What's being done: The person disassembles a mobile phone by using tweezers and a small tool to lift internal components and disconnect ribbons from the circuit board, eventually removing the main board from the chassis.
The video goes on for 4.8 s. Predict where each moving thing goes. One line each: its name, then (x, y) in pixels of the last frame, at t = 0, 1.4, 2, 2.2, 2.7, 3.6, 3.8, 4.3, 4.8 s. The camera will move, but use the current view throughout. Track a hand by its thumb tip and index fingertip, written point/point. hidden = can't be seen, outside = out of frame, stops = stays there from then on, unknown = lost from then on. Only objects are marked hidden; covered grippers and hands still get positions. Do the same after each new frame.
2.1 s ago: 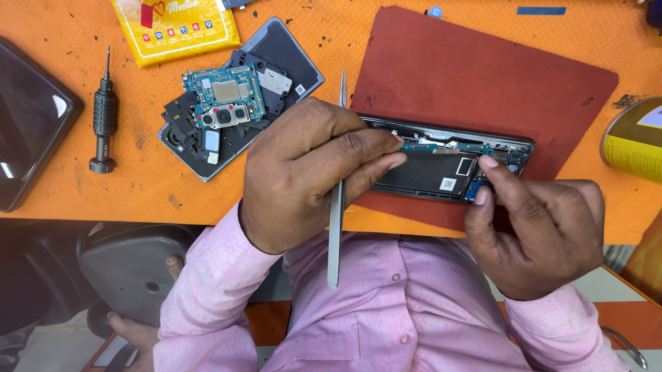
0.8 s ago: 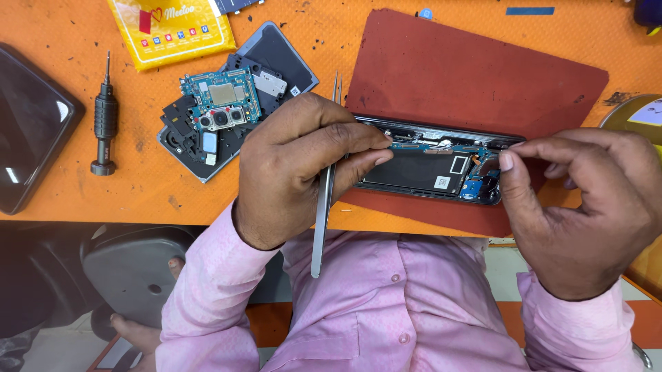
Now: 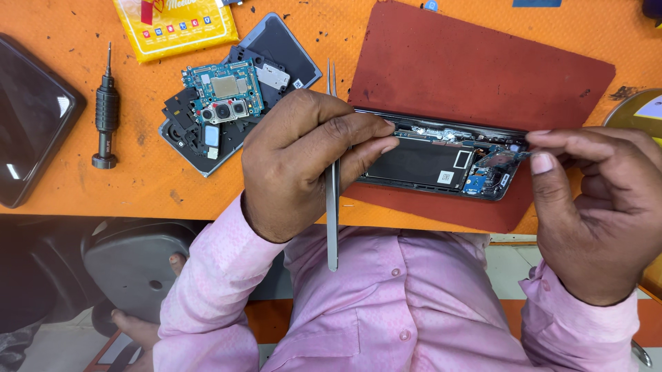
metal tweezers: (332, 168) (73, 268) (86, 245) (109, 295) (119, 330) (205, 285) (215, 278) (259, 179) (279, 143)
long narrow blue circuit board: (465, 145) (208, 101) (189, 76) stops
left hand: (389, 145)/(381, 118) (144, 163)/(109, 171) (165, 155)/(113, 152) (206, 182)/(158, 184) (230, 201)/(192, 206) (282, 201)/(262, 198) (286, 196)/(269, 192) (278, 197)/(287, 176) (280, 186)/(287, 171)
right hand: (540, 159)/(547, 148) (564, 210)/(558, 202) (560, 196)/(561, 188) (536, 203)/(573, 171) (512, 227)/(541, 204) (566, 322)/(590, 296) (571, 339)/(593, 315) (569, 262)/(576, 249) (563, 234)/(557, 231)

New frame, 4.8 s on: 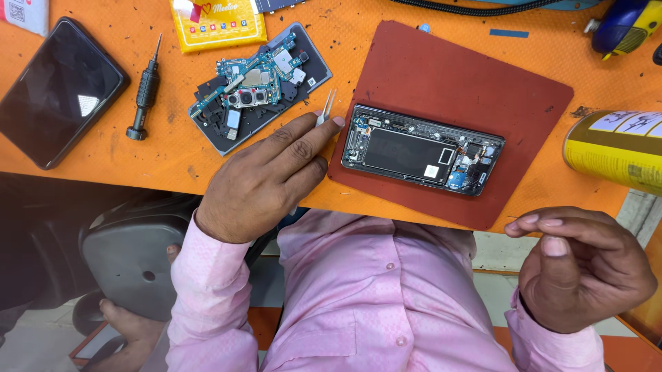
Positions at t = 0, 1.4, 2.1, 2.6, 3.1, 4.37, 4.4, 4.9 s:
yellow spray can: (619, 150) (619, 150) (619, 150) (619, 150) (619, 150) (613, 137) (611, 138) (508, 70)
left hand: (311, 171)/(319, 158) (398, 186)/(433, 105) (419, 200)/(436, 110) (411, 195)/(437, 104) (405, 190)/(441, 107) (454, 240)/(490, 151) (455, 242)/(490, 155) (421, 207)/(346, 69)
right hand: (554, 232)/(550, 231) (516, 197)/(512, 194) (520, 186)/(515, 182) (526, 186)/(521, 182) (515, 187)/(513, 183) (635, 195)/(660, 151) (628, 203)/(647, 154) (471, 213)/(477, 123)

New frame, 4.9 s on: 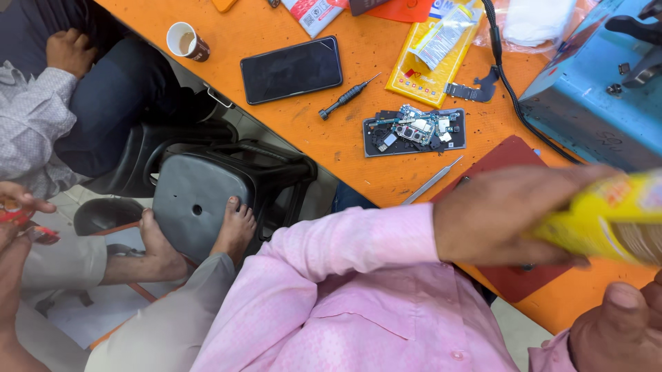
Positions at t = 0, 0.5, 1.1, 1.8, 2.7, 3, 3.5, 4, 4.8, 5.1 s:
black opened phone chassis: (500, 225) (500, 225) (500, 225) (500, 225) (507, 234) (538, 245) (535, 226) (545, 225) stops
yellow spray can: (608, 219) (265, 7) (236, 11) (254, 9) stops
left hand: (578, 266)/(600, 175) outside (264, 1)/outside (401, 121)/(382, 76) (497, 247)/(551, 206) (531, 273)/(559, 221) (530, 255)/(542, 213) (531, 256)/(543, 216) (528, 260)/(539, 219) (531, 262)/(543, 219)
right hand: (618, 285)/(624, 240) (653, 292)/outside (659, 286)/outside (660, 286)/outside outside outside (572, 266)/(577, 222) outside outside outside

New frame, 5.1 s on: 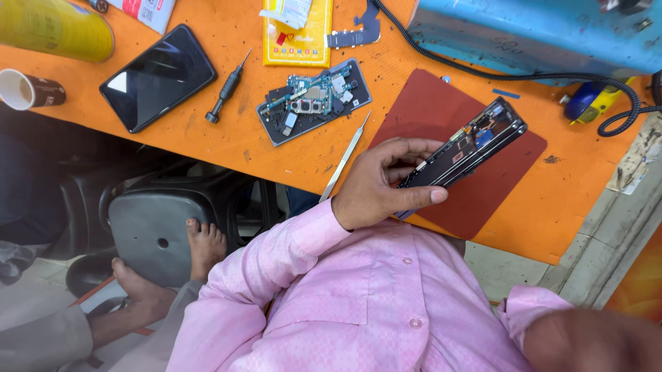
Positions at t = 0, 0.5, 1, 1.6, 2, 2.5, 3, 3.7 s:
black opened phone chassis: (460, 153) (442, 153) (436, 143) (428, 141) stops
rose-gold folding phone chassis: hidden outside outside outside outside (84, 265) (330, 189) (509, 188)
left hand: (440, 198)/(443, 148) (418, 197)/(406, 139) (408, 190)/(398, 133) (192, 190)/(96, 159) (60, 254)/outside (238, 219)/(133, 165) (354, 215)/(372, 137) (416, 202)/(391, 114)
right hand: (546, 345)/(497, 298) (479, 293)/(449, 272) (483, 256)/(456, 247) (506, 262)/(493, 263) (494, 249)/(475, 252) (467, 272)/(455, 258) (365, 258)/(389, 148) (462, 222)/(482, 188)

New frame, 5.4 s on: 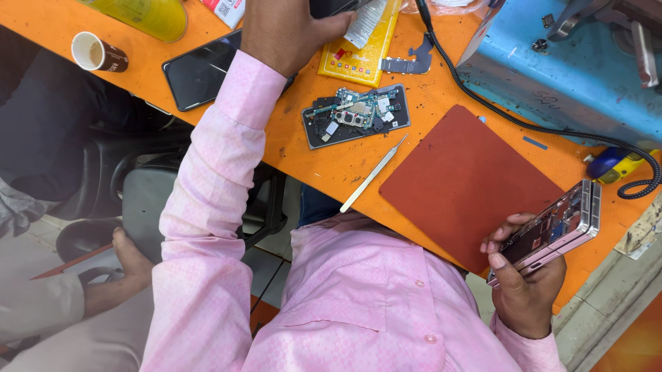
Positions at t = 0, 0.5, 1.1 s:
right hand: (493, 254)/(513, 224) (489, 252)/(510, 217) (483, 250)/(510, 211)

